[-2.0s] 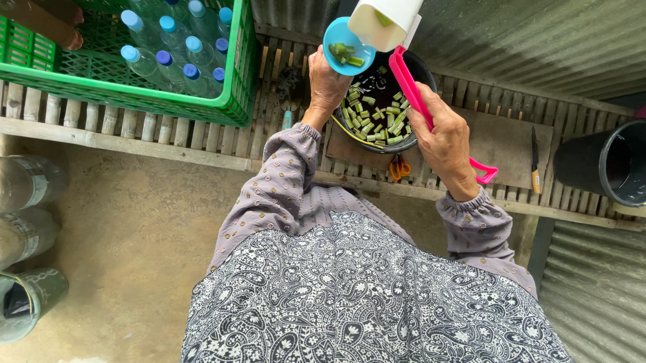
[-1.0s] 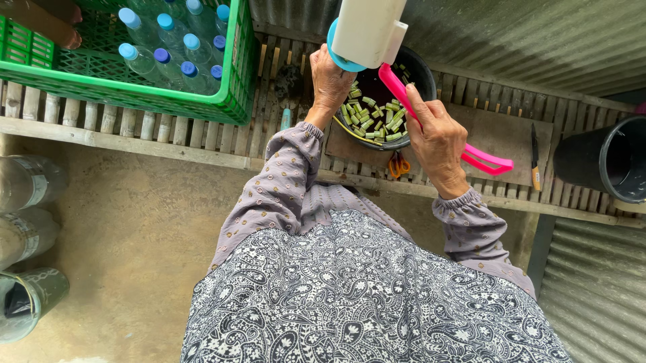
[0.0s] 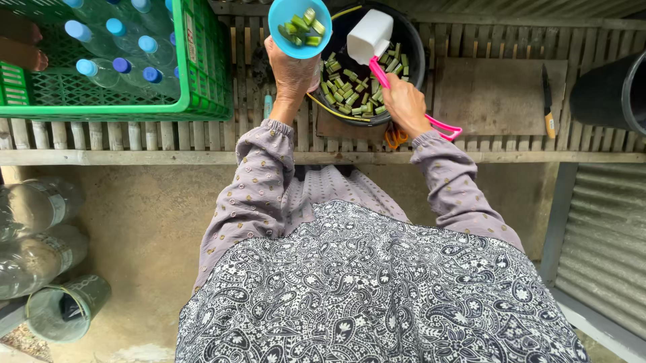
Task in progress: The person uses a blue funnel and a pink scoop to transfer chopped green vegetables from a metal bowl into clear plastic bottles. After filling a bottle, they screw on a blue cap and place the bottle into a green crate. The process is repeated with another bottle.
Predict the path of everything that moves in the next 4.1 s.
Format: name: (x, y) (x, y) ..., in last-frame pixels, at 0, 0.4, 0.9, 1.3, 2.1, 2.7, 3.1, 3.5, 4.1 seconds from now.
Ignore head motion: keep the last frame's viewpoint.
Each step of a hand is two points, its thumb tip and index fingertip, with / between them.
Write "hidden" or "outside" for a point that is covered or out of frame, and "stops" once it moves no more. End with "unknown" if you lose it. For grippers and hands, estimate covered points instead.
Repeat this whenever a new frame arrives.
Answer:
blue plastic funnel: (300, 24) (299, 25) (312, 19) (314, 21) stops
white scoop with pink handle: (376, 61) (372, 58) (392, 19) (364, 14) (351, 24) (350, 26) stops
left hand: (321, 43)/(297, 31) (319, 44)/(301, 32) (326, 38)/(314, 28) (330, 38)/(315, 30) (330, 39)/(317, 33) stops
right hand: (387, 86)/(388, 78) (381, 86)/(382, 74) (409, 76)/(407, 55) (392, 80)/(390, 49) (379, 85)/(381, 51) stops

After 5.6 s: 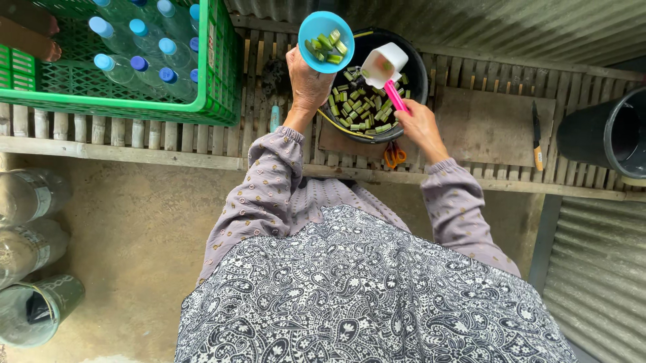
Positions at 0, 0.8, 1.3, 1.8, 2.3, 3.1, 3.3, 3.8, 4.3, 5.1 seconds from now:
white scoop with pink handle: (389, 83) (382, 39) (371, 45) (370, 45) (370, 44) (371, 47) (372, 48) (371, 49) (368, 52) (384, 50)
right hand: (397, 111)/(398, 99) (403, 99)/(404, 69) (392, 103)/(397, 70) (391, 104)/(396, 70) (391, 103)/(395, 71) (392, 104)/(398, 73) (392, 103)/(398, 73) (392, 105)/(397, 75) (392, 106)/(396, 76) (403, 104)/(407, 71)

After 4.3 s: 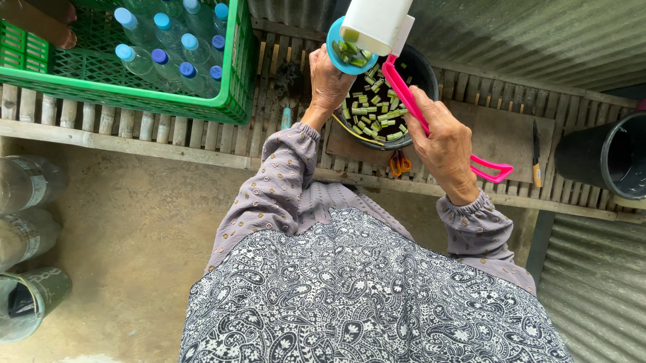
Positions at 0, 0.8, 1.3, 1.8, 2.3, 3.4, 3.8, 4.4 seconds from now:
white scoop with pink handle: (389, 61) (404, 59) (406, 82) (384, 97) (423, 62) (391, 55) stops
left hand: (366, 63)/(354, 56) (365, 62)/(353, 54) (355, 68)/(346, 57) (352, 68)/(343, 58) (361, 63)/(349, 51) stops
right hand: (407, 114)/(414, 86) (419, 113)/(426, 81) (414, 116)/(416, 99) (392, 121)/(393, 115) (429, 111)/(430, 91) (404, 112)/(411, 81) stops

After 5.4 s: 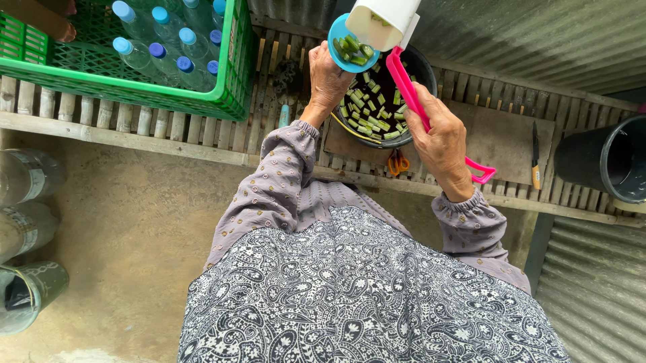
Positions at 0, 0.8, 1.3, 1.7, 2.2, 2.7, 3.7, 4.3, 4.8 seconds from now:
white scoop with pink handle: (394, 53) (392, 58) (425, 61) (386, 98) (399, 90) (414, 53) (387, 54) stops
right hand: (405, 110)/(414, 81) (405, 112)/(413, 85) (423, 109)/(428, 88) (395, 123)/(396, 119) (407, 121)/(404, 112) (426, 111)/(425, 88) (400, 114)/(406, 83) stops

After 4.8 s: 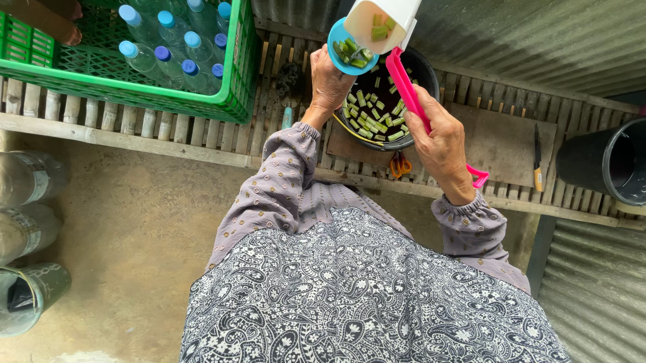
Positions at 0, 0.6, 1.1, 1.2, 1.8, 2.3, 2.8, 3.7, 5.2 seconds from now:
white scoop with pink handle: (394, 54) (392, 56) (392, 58) (392, 58) (392, 59) (393, 61) (387, 69) (389, 102) (392, 54)
right hand: (405, 113)/(412, 83) (405, 112)/(412, 85) (405, 115)/(411, 87) (404, 116)/(412, 87) (405, 116)/(413, 87) (407, 116)/(415, 87) (403, 121)/(410, 95) (396, 126)/(396, 119) (402, 112)/(410, 81)

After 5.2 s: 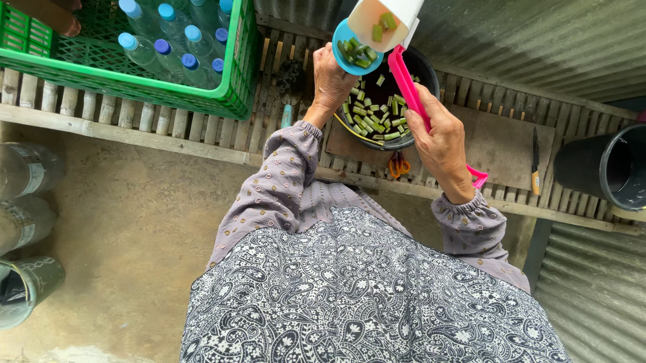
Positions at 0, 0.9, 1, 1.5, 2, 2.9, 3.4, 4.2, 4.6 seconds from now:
white scoop with pink handle: (397, 52) (396, 54) (396, 54) (396, 55) (395, 56) (396, 57) (396, 61) (390, 109) (407, 97)
right hand: (406, 111)/(415, 80) (407, 113)/(416, 83) (406, 113)/(415, 84) (406, 114)/(415, 85) (406, 113)/(414, 84) (409, 113)/(417, 85) (409, 117)/(417, 89) (400, 134)/(399, 129) (417, 133)/(416, 120)

